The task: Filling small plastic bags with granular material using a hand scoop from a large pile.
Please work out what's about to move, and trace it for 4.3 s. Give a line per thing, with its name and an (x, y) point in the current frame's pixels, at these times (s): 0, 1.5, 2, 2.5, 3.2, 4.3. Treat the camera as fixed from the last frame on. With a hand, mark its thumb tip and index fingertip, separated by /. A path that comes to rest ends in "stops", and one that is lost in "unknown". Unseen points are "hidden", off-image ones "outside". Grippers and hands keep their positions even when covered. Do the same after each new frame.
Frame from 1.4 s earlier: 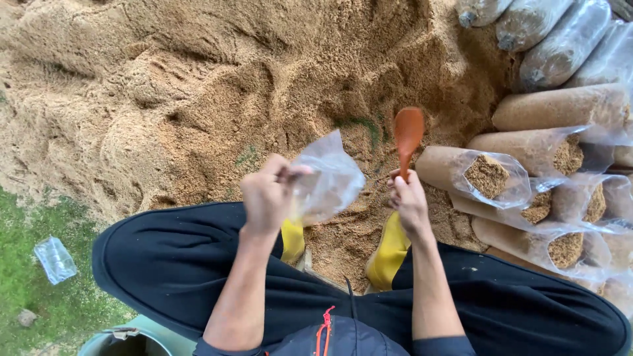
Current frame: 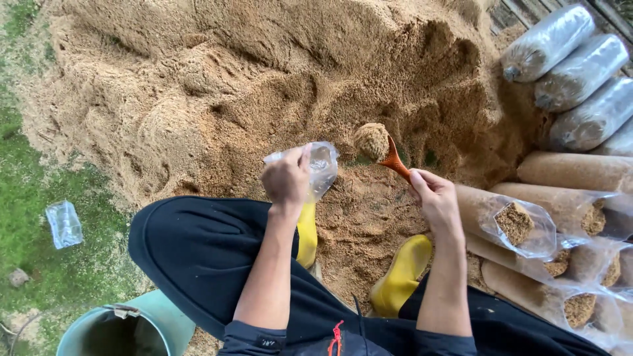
small clear plastic bag: (316, 170) (311, 163) (317, 170) (302, 164) (292, 155) (306, 161)
orange plastic scoop: (390, 158) (351, 163) (347, 161) (374, 159) (339, 167) (333, 150)
left hand: (307, 152)/(306, 158) (290, 135)/(286, 161) (294, 135)/(293, 160) (269, 132)/(279, 156) (255, 131)/(264, 162) (280, 132)/(281, 158)
right hand: (412, 173)/(403, 170) (368, 179)/(363, 177) (380, 184)/(375, 177) (393, 184)/(390, 187) (353, 180)/(352, 186) (362, 170)/(362, 165)

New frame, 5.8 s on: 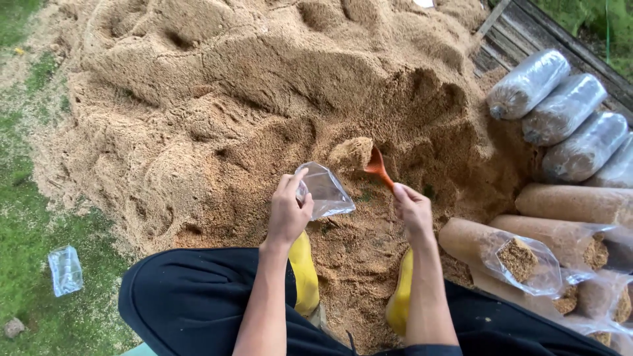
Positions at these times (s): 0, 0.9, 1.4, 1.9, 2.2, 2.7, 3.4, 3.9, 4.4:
small clear plastic bag: (322, 193) (316, 189) (318, 188) (324, 188) (322, 180) (319, 182) (317, 179) (322, 180) (323, 181)
orange plastic scoop: (375, 164) (360, 203) (363, 181) (353, 175) (404, 147) (378, 175) (354, 178) (358, 196) (373, 161)
left hand: (308, 195)/(310, 170) (293, 196)/(302, 170) (292, 194)/(300, 164) (303, 194)/(305, 162) (303, 189)/(303, 156) (301, 189)/(300, 158) (296, 187)/(297, 155) (297, 187)/(304, 158) (301, 188)/(306, 160)
right hand: (395, 187)/(390, 183) (372, 215)/(372, 213) (382, 197)/(378, 195) (383, 194)/(382, 187) (421, 178)/(416, 173) (381, 198)/(378, 189) (377, 192)/(371, 187) (375, 207)/(369, 203) (400, 180)/(391, 173)

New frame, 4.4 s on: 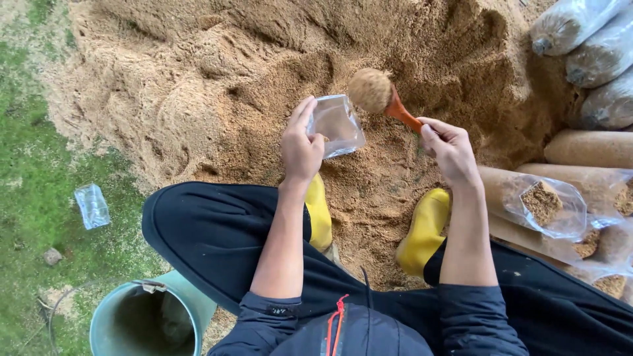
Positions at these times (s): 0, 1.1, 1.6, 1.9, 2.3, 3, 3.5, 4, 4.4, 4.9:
orange plastic scoop: (392, 105) (369, 149) (356, 120) (394, 97) (348, 175) (370, 108) (375, 146) (345, 174) (383, 117) (369, 89)
left hand: (310, 133)/(316, 101) (304, 143)/(308, 109) (307, 140)/(310, 107) (303, 141)/(305, 107) (301, 140)/(304, 106) (303, 139)/(306, 106) (303, 138)/(306, 105) (297, 141)/(300, 109) stops
right hand: (421, 127)/(412, 119) (388, 164)/(383, 160) (403, 136)/(396, 127) (408, 133)/(401, 125) (365, 184)/(360, 179) (404, 127)/(398, 121) (393, 166)/(387, 162) (368, 185)/(363, 181) (412, 137)/(406, 132) (400, 123)/(390, 116)

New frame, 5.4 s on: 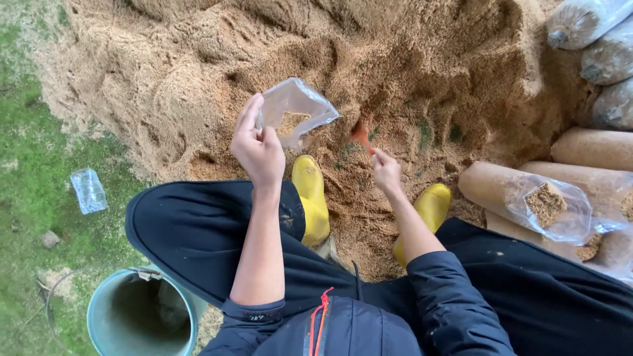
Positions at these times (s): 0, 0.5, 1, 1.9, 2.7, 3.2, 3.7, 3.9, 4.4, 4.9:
small clear plastic bag: (295, 112) (307, 114) (307, 115) (304, 109) (298, 110) (305, 111) (307, 115) (309, 115) (306, 117) (290, 119)
orange plastic scoop: (362, 135) (362, 124) (321, 108) (347, 132) (356, 127) (339, 100) (355, 124) (351, 146) (353, 171) (352, 142)
left hand: (262, 130)/(264, 99) (281, 133)/(294, 113) (289, 133)/(286, 101) (284, 134)/(281, 96) (282, 135)/(273, 97) (289, 134)/(289, 99) (281, 135)/(284, 100) (281, 136)/(285, 102) (277, 134)/(284, 100) (264, 139)/(268, 107)
right hand: (370, 158)/(366, 150) (381, 145)/(376, 140) (365, 129)/(359, 121) (379, 143)/(369, 137) (380, 142)/(373, 138) (373, 118)/(365, 109) (378, 145)/(370, 136) (379, 160)/(372, 153) (376, 184)/(370, 178) (378, 157)/(370, 151)

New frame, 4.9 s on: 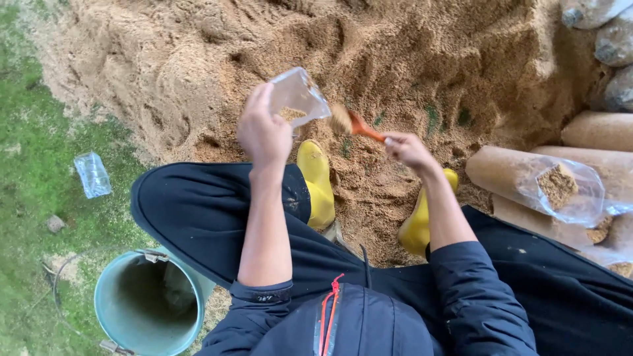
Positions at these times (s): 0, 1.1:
orange plastic scoop: (358, 126) (385, 54)
right hand: (385, 141)/(376, 135) (400, 80)/(393, 72)

